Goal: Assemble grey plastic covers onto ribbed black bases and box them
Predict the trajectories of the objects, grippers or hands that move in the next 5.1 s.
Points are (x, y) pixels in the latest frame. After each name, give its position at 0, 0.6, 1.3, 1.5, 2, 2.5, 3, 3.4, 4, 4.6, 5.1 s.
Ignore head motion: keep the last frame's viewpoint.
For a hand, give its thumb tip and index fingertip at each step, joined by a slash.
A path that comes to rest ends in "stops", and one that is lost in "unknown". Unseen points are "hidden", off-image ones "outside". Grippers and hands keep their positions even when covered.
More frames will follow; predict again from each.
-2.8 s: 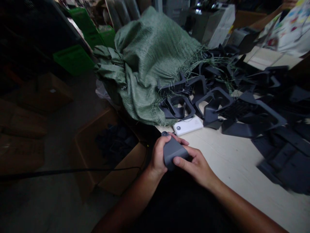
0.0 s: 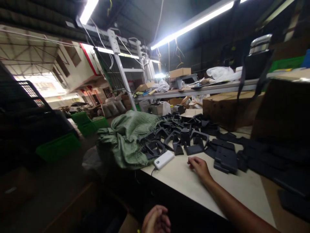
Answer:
ribbed black base: (194, 148) (194, 148) (194, 148) (194, 148) (187, 146) (196, 143) (175, 180) (164, 187) (167, 192) (166, 183) (162, 180)
grey plastic cover with keyhole: (228, 159) (228, 159) (228, 159) (228, 159) (228, 159) (228, 159) (228, 159) (222, 150) (194, 167) (175, 171) (167, 180)
right hand: (189, 157)/(188, 163) (190, 158)/(190, 163) (188, 157)/(189, 161) (188, 154)/(189, 154) (185, 148)/(186, 149) (194, 144)/(199, 152) (195, 158)/(197, 153) (214, 156)/(220, 149) (195, 177)/(192, 164) (178, 184)/(175, 167) (168, 196)/(165, 178)

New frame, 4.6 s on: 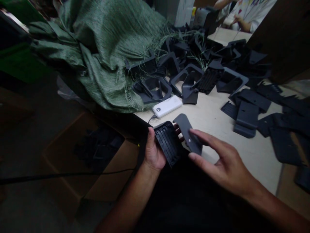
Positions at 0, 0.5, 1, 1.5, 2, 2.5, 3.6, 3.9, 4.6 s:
ribbed black base: (169, 144) (163, 136) (160, 131) (165, 143) (170, 150) (168, 150) (177, 125) (161, 142) (155, 145)
grey plastic cover with keyhole: (189, 135) (171, 140) (168, 149) (172, 158) (177, 163) (178, 159) (173, 138) (162, 163) (160, 161)
left hand: (150, 125)/(172, 123) (153, 126)/(171, 125) (150, 129)/(172, 124) (156, 124)/(161, 125) (172, 137)/(172, 140) (164, 134)/(158, 148) (159, 136)/(161, 142) (154, 127)/(171, 133) (151, 130)/(157, 132)
right hand: (192, 155)/(192, 130) (170, 159)/(168, 138) (177, 145)/(175, 132) (169, 154)/(168, 152) (171, 162)/(174, 160) (183, 140)/(185, 151) (178, 139)/(173, 146) unknown

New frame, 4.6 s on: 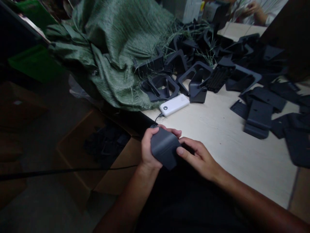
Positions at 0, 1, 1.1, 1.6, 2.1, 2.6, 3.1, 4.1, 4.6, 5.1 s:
ribbed black base: (163, 142) (182, 136) (179, 130) (174, 142) (181, 153) (174, 157) (128, 150) hidden hidden hidden
grey plastic cover with keyhole: (170, 158) (174, 140) (172, 135) (178, 164) (187, 173) (182, 167) (127, 156) hidden hidden hidden
ribbed black base: (198, 91) (198, 91) (198, 91) (198, 91) (198, 91) (198, 91) (198, 91) (198, 91) (198, 91) (207, 89)
left hand: (160, 128)/(166, 130) (160, 130)/(158, 142) (156, 132)/(158, 142) (169, 126)/(185, 132) (175, 136)/(180, 138) (159, 142)/(170, 147) (106, 164)/(114, 158) (175, 133)/(176, 129) (208, 101)/(201, 90) (217, 97)/(214, 95)
right hand: (176, 150)/(172, 150) (200, 124)/(198, 123) (202, 129)/(197, 134) (188, 157)/(177, 152) (188, 161)/(180, 158) (195, 166)/(192, 172) (203, 147)/(194, 147) (212, 119)/(209, 124) (213, 116)/(207, 122) (212, 115)/(206, 121)

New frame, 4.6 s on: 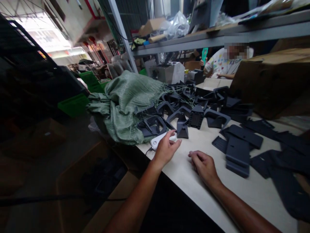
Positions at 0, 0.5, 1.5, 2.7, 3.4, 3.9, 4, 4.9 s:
ribbed black base: (182, 128) (188, 127) (179, 146) (164, 169) (162, 175) (165, 171) (165, 169) (164, 157)
grey plastic cover with keyhole: (238, 152) (238, 152) (238, 152) (236, 147) (205, 158) (196, 151) (185, 157) (169, 176)
left hand: (181, 139)/(177, 130) (194, 134)/(193, 133) (168, 133)/(172, 133) (166, 158)/(173, 158) (152, 151)/(173, 162) (150, 149)/(168, 151) (150, 148)/(167, 149) (156, 153)/(175, 150)
right hand: (190, 152)/(188, 157) (190, 151)/(187, 156) (195, 150)/(193, 149) (223, 150)/(234, 142) (203, 171)/(202, 156) (192, 165)/(193, 151) (183, 173)/(184, 153) (172, 167)/(171, 159)

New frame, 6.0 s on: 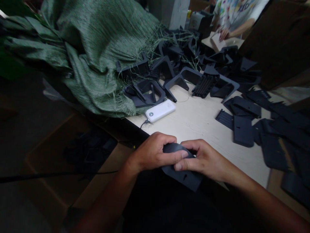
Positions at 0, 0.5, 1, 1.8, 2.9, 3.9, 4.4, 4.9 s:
ribbed black base: (175, 153) (174, 151) (177, 149) (169, 135) (162, 136) (176, 128) (166, 151) (164, 158)
grey plastic cover with keyhole: (186, 175) (185, 158) (186, 150) (169, 156) (169, 154) (170, 136) (168, 172) (169, 173)
left hand: (183, 154)/(169, 157) (169, 137)/(163, 147) (172, 137)/(163, 148) (158, 120)/(174, 128) (154, 123)/(163, 126) (152, 138)/(155, 147) (162, 131)/(176, 137) (161, 139)/(169, 146)
right hand: (175, 167)/(177, 163) (187, 139)/(186, 150) (191, 127)/(189, 132) unknown

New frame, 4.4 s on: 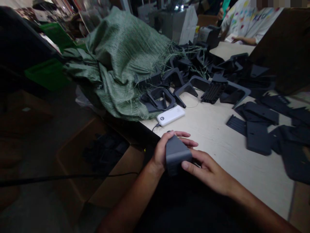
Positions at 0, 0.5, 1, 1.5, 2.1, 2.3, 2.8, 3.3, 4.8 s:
ribbed black base: (176, 150) (174, 155) (165, 157) (161, 176) hidden hidden hidden hidden hidden
grey plastic cover with keyhole: (178, 168) (180, 169) (170, 173) (170, 189) hidden hidden hidden hidden hidden
left hand: (173, 131)/(186, 138) (172, 138)/(180, 145) (162, 139)/(168, 145) (149, 157)/(158, 163) (125, 159)/(137, 150) (136, 162)/(146, 155) (133, 160)/(138, 157) (143, 159)/(148, 158) (171, 91)/(168, 90)
right hand: (183, 165)/(175, 160) (178, 166)/(175, 165) (177, 168)/(172, 164) (166, 174)/(169, 181) (180, 151)/(183, 136) (193, 164)/(189, 144) (225, 183)/(220, 162) (230, 184)/(221, 162) (231, 186)/(225, 164)

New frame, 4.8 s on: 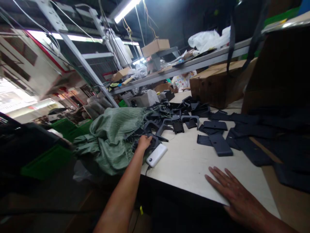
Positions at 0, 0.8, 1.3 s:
ribbed black base: (151, 142) (150, 121) (194, 159)
left hand: (152, 136)/(151, 136) (139, 119)/(141, 125) (176, 148)/(176, 156)
right hand: (231, 201)/(207, 178) (230, 202)/(207, 176) (222, 179)/(216, 160)

